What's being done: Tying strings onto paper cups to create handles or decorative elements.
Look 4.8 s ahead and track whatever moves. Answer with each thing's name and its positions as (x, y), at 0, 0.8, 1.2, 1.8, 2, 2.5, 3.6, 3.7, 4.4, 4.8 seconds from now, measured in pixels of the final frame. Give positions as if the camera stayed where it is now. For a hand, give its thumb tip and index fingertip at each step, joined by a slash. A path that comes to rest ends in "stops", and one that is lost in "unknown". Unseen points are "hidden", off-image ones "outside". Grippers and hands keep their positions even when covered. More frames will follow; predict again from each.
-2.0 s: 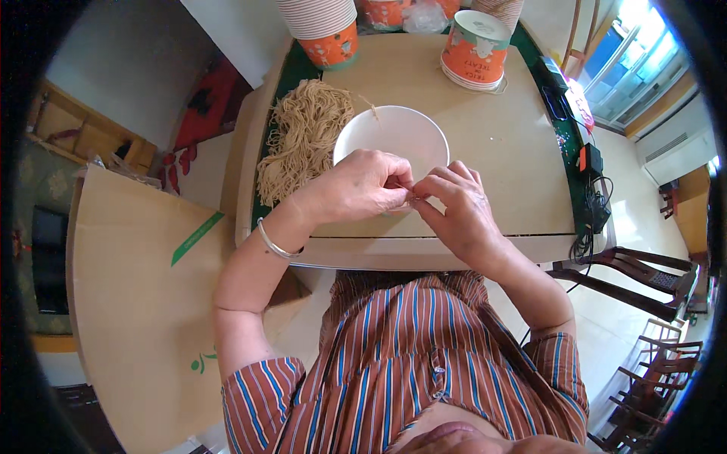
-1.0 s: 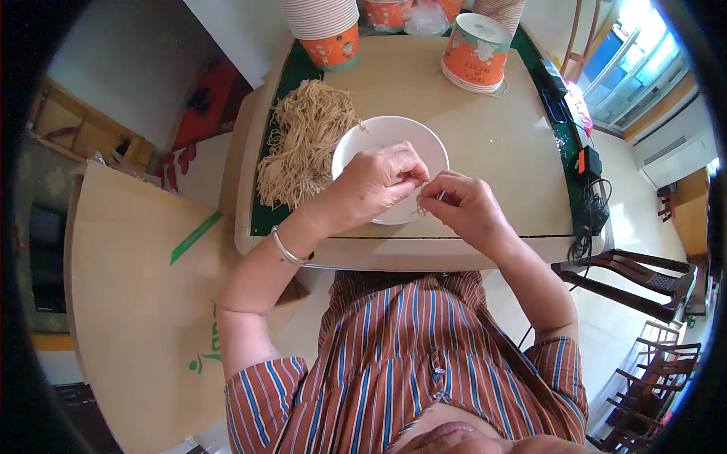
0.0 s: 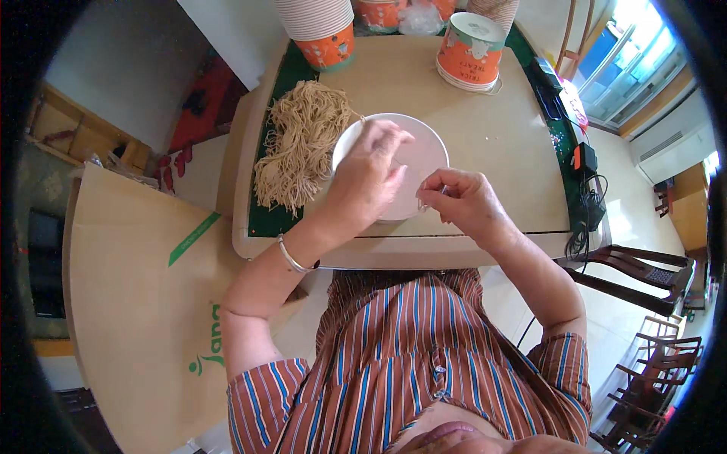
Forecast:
paper cup with white interior: (392, 162) (388, 161) (388, 163) (388, 163) (388, 163) (390, 162) (436, 152) (436, 153) (444, 153) (445, 153)
beige twine string: (409, 182) (396, 169) (397, 169) (399, 170) (400, 171) (398, 167) (435, 166) (435, 166) (436, 157) (439, 160)
left hand: (403, 168)/(410, 156) (411, 211)/(410, 211) (406, 204)/(402, 204) (406, 207)/(404, 207) (401, 204)/(397, 203) (403, 209)/(401, 205) (452, 202)/(451, 195) (452, 202)/(452, 195) (450, 199)/(452, 191) (446, 195)/(448, 193)
right hand: (421, 196)/(422, 198) (417, 198)/(419, 195) (420, 199)/(422, 193) (421, 200)/(423, 193) (420, 198)/(423, 194) (422, 199)/(423, 195) (461, 194)/(462, 193) (462, 194)/(462, 193) (462, 202)/(464, 193) (459, 204)/(462, 197)

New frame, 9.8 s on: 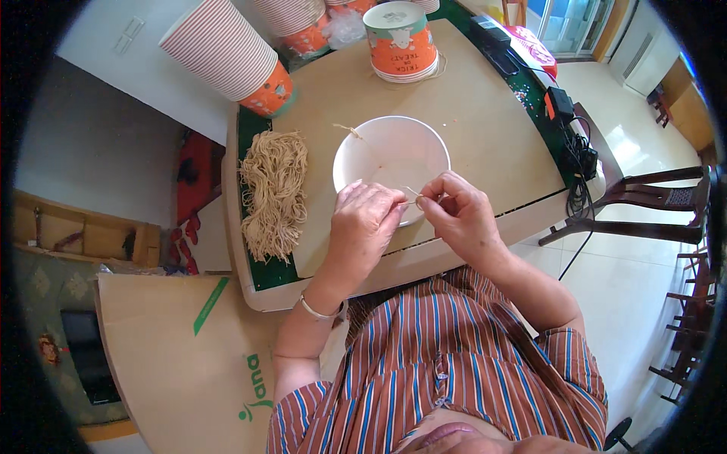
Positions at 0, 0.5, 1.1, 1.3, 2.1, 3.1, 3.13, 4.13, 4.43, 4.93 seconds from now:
beige twine string: (386, 171) (386, 169) (385, 167) (385, 168) (386, 170) (389, 168) (388, 168) (401, 159) (416, 154) (407, 160)
right hand: (419, 202)/(424, 202) (418, 202)/(423, 202) (419, 203)/(422, 201) (419, 204)/(423, 202) (421, 200)/(421, 204) (422, 207)/(423, 199) (422, 207)/(423, 198) (415, 187)/(411, 184) (430, 176)/(430, 173) (428, 204)/(419, 187)

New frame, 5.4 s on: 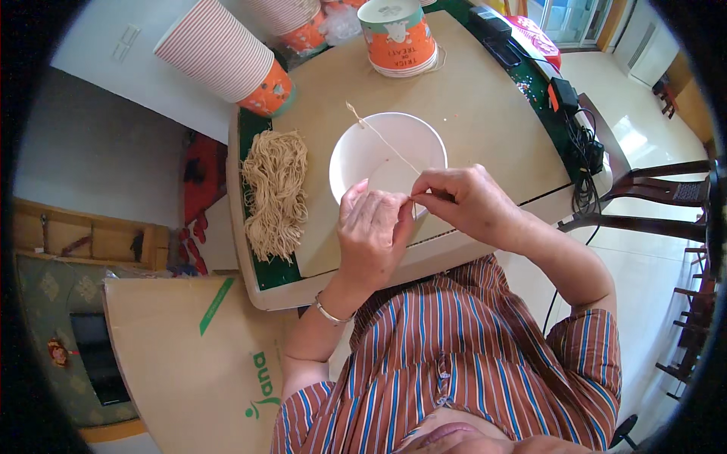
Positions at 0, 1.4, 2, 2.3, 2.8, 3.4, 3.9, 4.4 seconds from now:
right hand: (422, 200)/(420, 196) (421, 205)/(425, 198) (420, 210)/(423, 197) (418, 210)/(422, 199) (418, 213)/(423, 202) (419, 200)/(420, 196) (420, 209)/(417, 202) (419, 215)/(422, 207)

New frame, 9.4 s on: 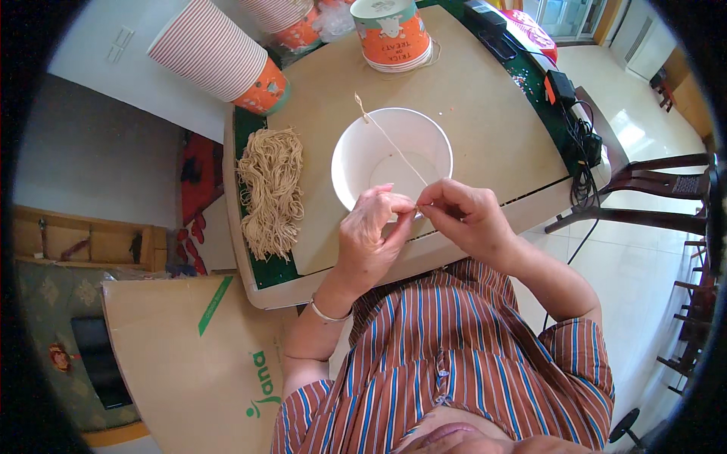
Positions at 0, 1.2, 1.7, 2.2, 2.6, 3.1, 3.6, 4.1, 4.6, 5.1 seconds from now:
right hand: (425, 211)/(425, 206) (425, 219)/(427, 213) (425, 211)/(425, 204) (428, 218)/(425, 211) (433, 226)/(429, 218) (434, 215)/(436, 208) (434, 215)/(435, 206) (429, 220)/(425, 207) (429, 220)/(431, 213) (435, 215)/(440, 205)

